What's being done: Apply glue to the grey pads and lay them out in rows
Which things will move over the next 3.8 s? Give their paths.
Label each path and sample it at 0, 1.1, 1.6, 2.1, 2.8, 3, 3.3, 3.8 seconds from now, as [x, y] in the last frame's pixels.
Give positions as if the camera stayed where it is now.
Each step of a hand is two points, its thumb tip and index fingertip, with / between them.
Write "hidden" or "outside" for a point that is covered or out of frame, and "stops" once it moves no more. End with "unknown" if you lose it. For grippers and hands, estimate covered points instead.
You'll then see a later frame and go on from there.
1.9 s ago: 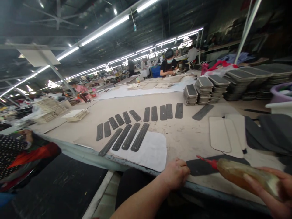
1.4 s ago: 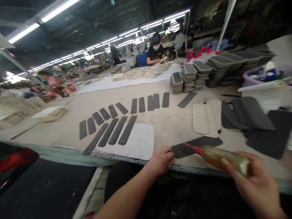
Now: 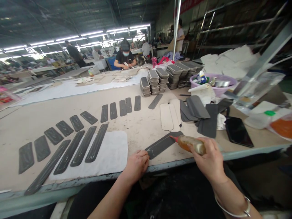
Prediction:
glue bottle with red nozzle: [189, 144] [167, 159] [179, 158] [191, 149] [181, 158] [194, 150] [201, 145] [201, 145]
left hand: [148, 159]/[149, 162] [145, 163]/[145, 167] [145, 163]/[145, 166] [145, 162]/[145, 165] [145, 162]/[146, 165] [145, 162]/[146, 165] [143, 163]/[143, 167] [143, 163]/[143, 167]
right hand: [191, 145]/[196, 140] [169, 160]/[172, 153] [180, 158]/[184, 152] [192, 151]/[197, 145] [185, 157]/[188, 151] [194, 150]/[198, 145] [201, 144]/[207, 140] [201, 145]/[207, 141]

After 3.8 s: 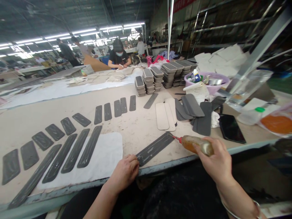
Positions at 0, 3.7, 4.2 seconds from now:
glue bottle with red nozzle: [195, 145] [222, 139] [189, 148]
long grey pad: [155, 148] [105, 141] [105, 141]
right hand: [195, 144]/[201, 140] [235, 140]/[229, 136] [197, 149]/[199, 142]

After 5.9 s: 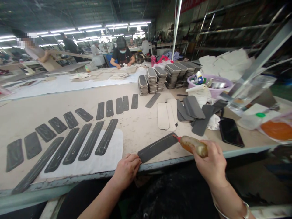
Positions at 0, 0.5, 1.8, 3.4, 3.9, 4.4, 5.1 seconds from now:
glue bottle with red nozzle: [192, 145] [166, 158] [193, 151] [184, 158] [189, 151] [200, 151] [208, 149]
long grey pad: [158, 147] [159, 146] [158, 146] [158, 146] [153, 147] [117, 111] [124, 132]
left hand: [140, 162]/[142, 163] [140, 163]/[142, 164] [140, 161]/[141, 164] [141, 161]/[141, 164] [133, 163]/[134, 166] [102, 112]/[100, 116] [118, 149]/[118, 150]
right hand: [193, 147]/[198, 142] [169, 159]/[172, 153] [194, 153]/[199, 148] [186, 157]/[190, 152] [193, 152]/[197, 146] [205, 150]/[207, 144] unknown

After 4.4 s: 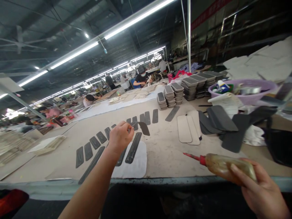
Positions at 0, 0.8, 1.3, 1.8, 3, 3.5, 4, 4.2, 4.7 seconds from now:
glue bottle with red nozzle: [227, 168] [238, 165] [245, 164] [266, 165] [261, 162] [230, 166] [185, 171] [183, 173] [200, 166]
long grey pad: [141, 126] [147, 144] stops
long grey pad: hidden hidden hidden hidden hidden [188, 158] [182, 158] stops
left hand: [132, 128]/[131, 130] [143, 159]/[143, 160] [141, 150]/[140, 151] [239, 152]/[236, 149] [242, 153]/[243, 160] [174, 172]/[172, 174] [167, 176]/[167, 177] stops

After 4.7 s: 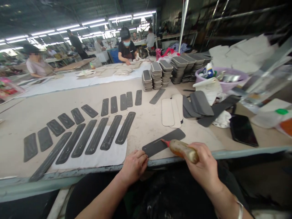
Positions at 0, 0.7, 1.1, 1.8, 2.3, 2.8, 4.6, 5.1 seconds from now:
glue bottle with red nozzle: [182, 150] [188, 148] [167, 159] [187, 158] [191, 151] [204, 147] [203, 152] [211, 152]
long grey pad: [163, 142] [164, 142] [165, 141] [164, 142] [163, 142] [161, 144] [160, 144] [139, 92]
left hand: [147, 159]/[148, 160] [147, 159]/[148, 160] [147, 160]/[146, 162] [147, 160]/[147, 161] [147, 159]/[147, 162] [144, 160]/[143, 163] [136, 154]/[138, 156] [118, 90]/[117, 93]
right hand: [186, 152]/[187, 148] [189, 149]/[193, 145] [168, 160]/[170, 154] [189, 158]/[193, 154] [194, 153]/[198, 149] [205, 146]/[212, 143] [206, 151]/[211, 146] [217, 149]/[220, 145]

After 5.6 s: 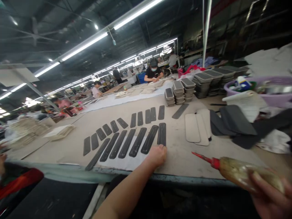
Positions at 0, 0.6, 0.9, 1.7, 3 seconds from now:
glue bottle with red nozzle: [246, 176] [270, 175] [290, 180] [281, 175] [193, 178]
long grey pad: hidden hidden [226, 122] [223, 136] [190, 159]
left hand: [166, 153]/[165, 152] [169, 139]/[169, 137] [224, 136]/[221, 131] [201, 155]/[204, 158] [167, 168]/[167, 170]
right hand: [256, 175]/[262, 170] [291, 177]/[287, 172] outside outside [199, 181]/[197, 175]

